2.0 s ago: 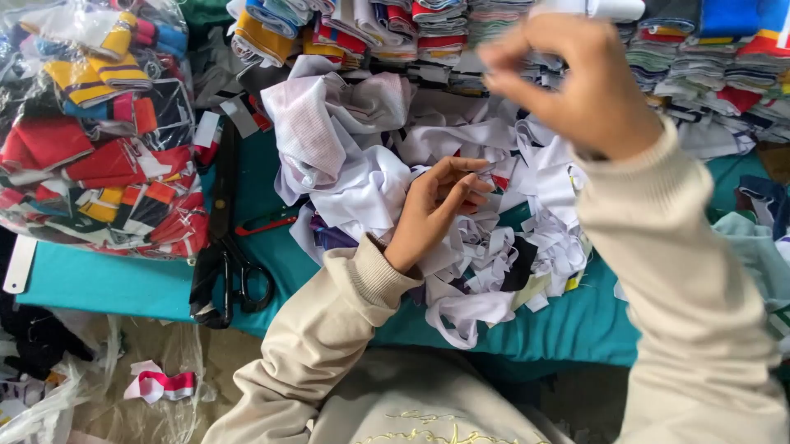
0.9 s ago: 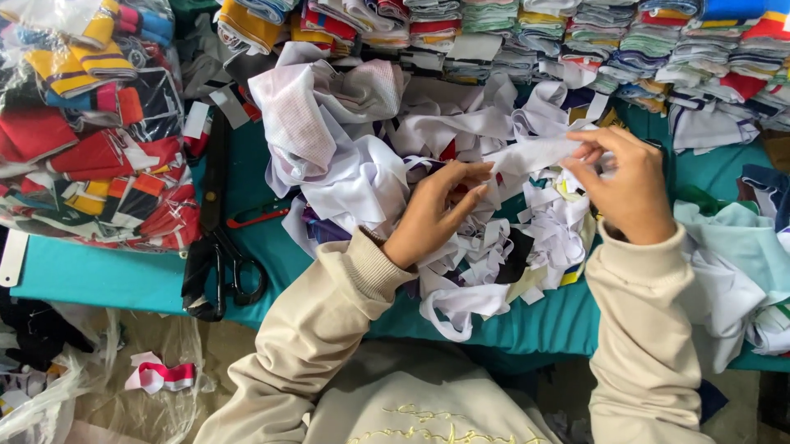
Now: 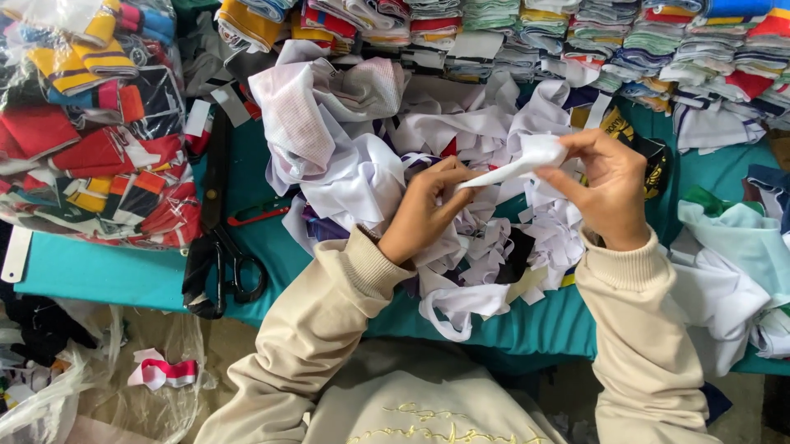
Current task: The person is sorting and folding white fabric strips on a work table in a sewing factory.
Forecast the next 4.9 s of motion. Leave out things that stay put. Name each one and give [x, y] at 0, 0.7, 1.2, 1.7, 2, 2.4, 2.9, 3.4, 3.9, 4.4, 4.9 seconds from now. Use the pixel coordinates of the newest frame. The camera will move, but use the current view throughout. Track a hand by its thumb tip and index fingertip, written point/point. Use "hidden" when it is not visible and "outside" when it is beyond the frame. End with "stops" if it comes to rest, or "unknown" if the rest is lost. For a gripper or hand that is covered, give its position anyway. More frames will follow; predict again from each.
narrow white fabric strip: [518, 163] [479, 137] [513, 189] [524, 173] [491, 189] [487, 193] [529, 194] [491, 198] [472, 183] [471, 178] [481, 185]
left hand: [476, 189]/[488, 188] [391, 155]/[371, 100] [507, 233]/[500, 194] [482, 192]/[492, 197] [477, 182]/[485, 197] [498, 221]/[500, 190] [475, 184]/[493, 168] [483, 194]/[499, 203] [454, 169]/[469, 177] [463, 163]/[486, 157] [477, 178]/[490, 159]
right hand: [533, 170]/[552, 141] [574, 144]/[575, 150] [562, 185]/[553, 171] [599, 129]/[597, 113] [513, 180]/[513, 143] [523, 183]/[517, 182] [553, 187]/[566, 181] [514, 180]/[507, 166] [492, 194]/[469, 198] [487, 206]/[482, 201] [493, 179]/[487, 169]

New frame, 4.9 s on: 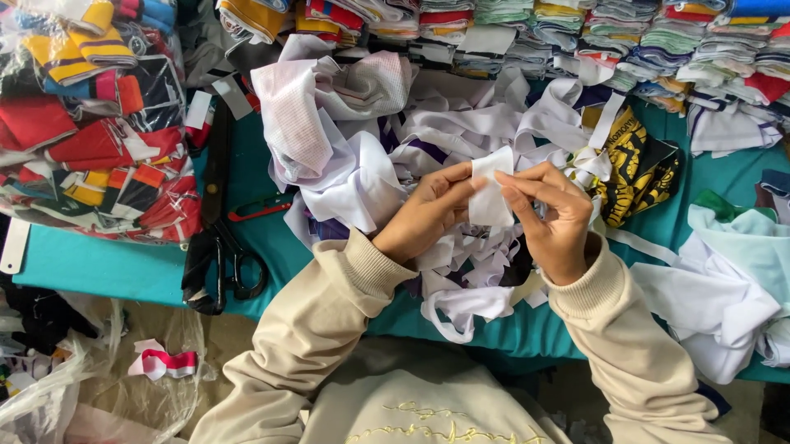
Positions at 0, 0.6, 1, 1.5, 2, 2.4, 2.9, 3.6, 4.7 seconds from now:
narrow white fabric strip: [491, 187] [485, 178] [478, 178] [481, 183] [478, 183] [483, 183] [480, 175] [466, 205] [470, 169]
left hand: [487, 181]/[501, 161] [485, 187]/[492, 149] [472, 176]/[483, 147] [476, 180]/[495, 151] [471, 179]/[490, 159] [473, 171]/[491, 144] [477, 179]/[483, 140] [456, 199]/[486, 197] [460, 167]/[480, 135]
right hand: [505, 182]/[498, 172] [499, 186]/[514, 163] [478, 216]/[502, 173] [487, 197]/[477, 187] [485, 212]/[476, 211] [511, 189]/[501, 183] [491, 187]/[507, 161] [493, 196]/[489, 191] [560, 150]/[575, 121]

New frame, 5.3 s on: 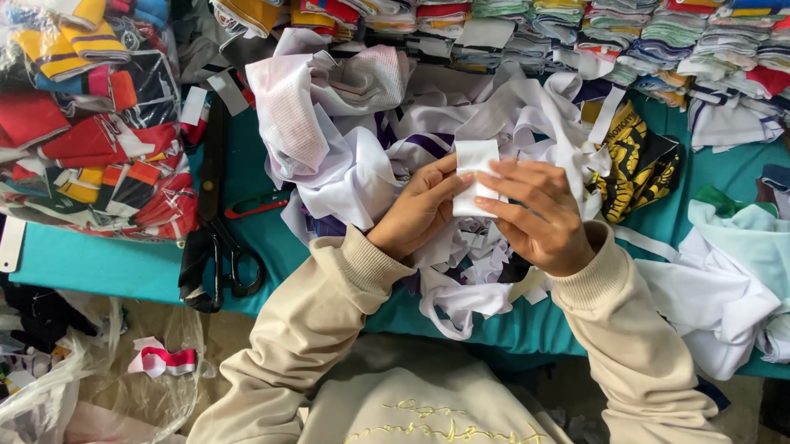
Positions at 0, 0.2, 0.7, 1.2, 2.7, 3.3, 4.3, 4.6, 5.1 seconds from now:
narrow white fabric strip: [476, 178] [476, 180] [490, 176] [484, 172] [490, 168] [477, 177] [492, 171] [482, 177] [476, 179]
left hand: [473, 176]/[486, 144] [474, 170]/[493, 145] [470, 170]/[491, 150] [481, 175]/[490, 155] [487, 181]/[497, 145] [472, 172]/[482, 141] [485, 188]/[494, 154] [480, 180]/[488, 149] [479, 167]/[494, 141]
right hand: [483, 206]/[472, 206] [488, 207]/[478, 204] [505, 180]/[498, 170] [493, 186]/[515, 161] [502, 182]/[514, 157] [494, 196]/[480, 199] [506, 180]/[511, 160] [505, 179]/[520, 169] [483, 213]/[472, 213]

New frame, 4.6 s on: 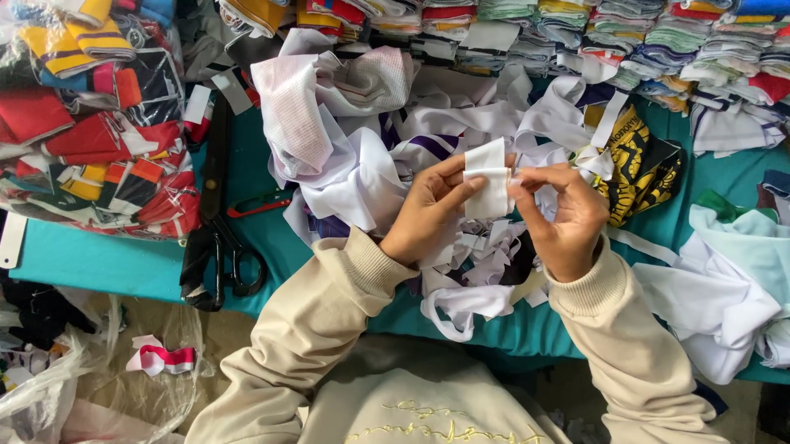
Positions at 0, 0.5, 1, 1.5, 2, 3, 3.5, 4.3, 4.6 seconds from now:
left hand: [484, 181]/[492, 150] [484, 169]/[498, 142] [485, 171]/[502, 145] [480, 170]/[487, 134] [479, 167]/[495, 140] [485, 170]/[506, 160] [466, 171]/[485, 168] [479, 164]/[507, 152] [494, 185]/[509, 164]
right hand: [509, 181]/[524, 171] [487, 215]/[476, 214] [505, 203]/[498, 199] [512, 177]/[511, 165] [485, 219]/[475, 218] [506, 177]/[510, 165] [510, 197]/[487, 186] [499, 195]/[491, 188] [499, 190]/[501, 167]

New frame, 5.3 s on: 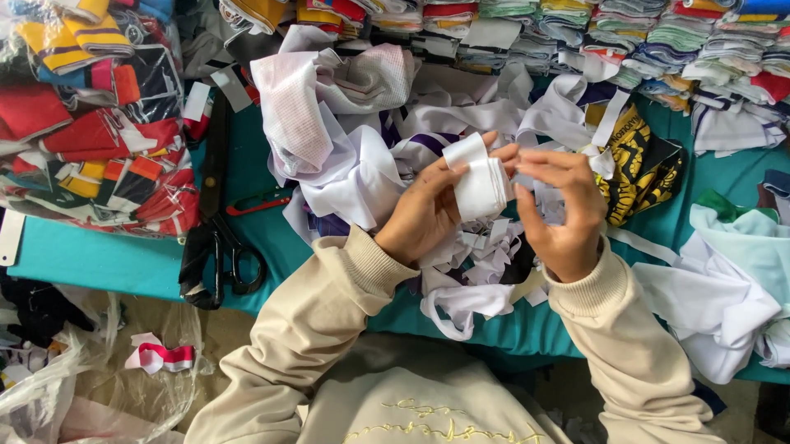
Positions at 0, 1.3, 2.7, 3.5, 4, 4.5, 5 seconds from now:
narrow white fabric strip: [478, 179] [510, 195] hidden hidden hidden hidden hidden
wide white fabric strip: [552, 113] [552, 113] hidden hidden [546, 113] [591, 133] [582, 143]
left hand: [473, 161]/[497, 139] [499, 207]/[512, 229] [498, 206]/[523, 183] [491, 198]/[511, 183] [478, 202]/[476, 198] [497, 194]/[487, 175] [529, 192]/[532, 153]
right hand: [519, 176]/[521, 163] [507, 195]/[515, 162] unknown

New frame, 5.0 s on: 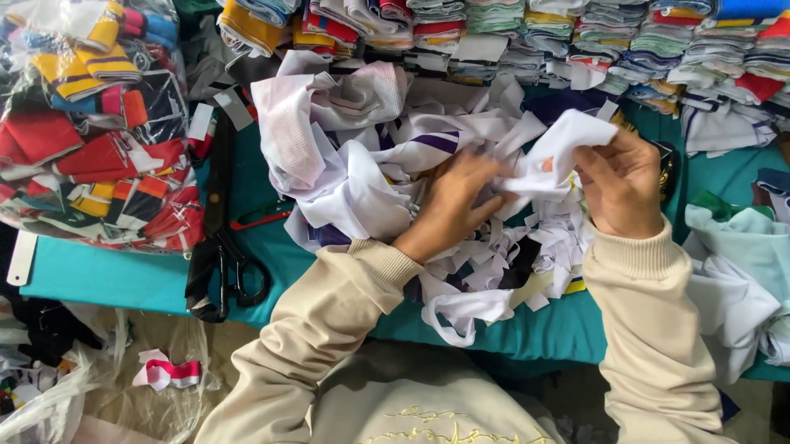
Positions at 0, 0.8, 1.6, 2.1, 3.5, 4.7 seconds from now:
wide white fabric strip: [558, 150] [540, 127] [464, 159] [480, 176] [500, 166] [536, 152]
left hand: [512, 198]/[512, 161] [448, 146]/[475, 167] [446, 151]/[456, 146] [425, 119]/[443, 99] [491, 187]/[484, 135] [480, 171]/[516, 217]
right hand: [581, 149]/[588, 129] [614, 127]/[674, 79] [471, 205]/[479, 206] [542, 232]/[531, 227] [488, 224]/[491, 180] [565, 174]/[581, 168]

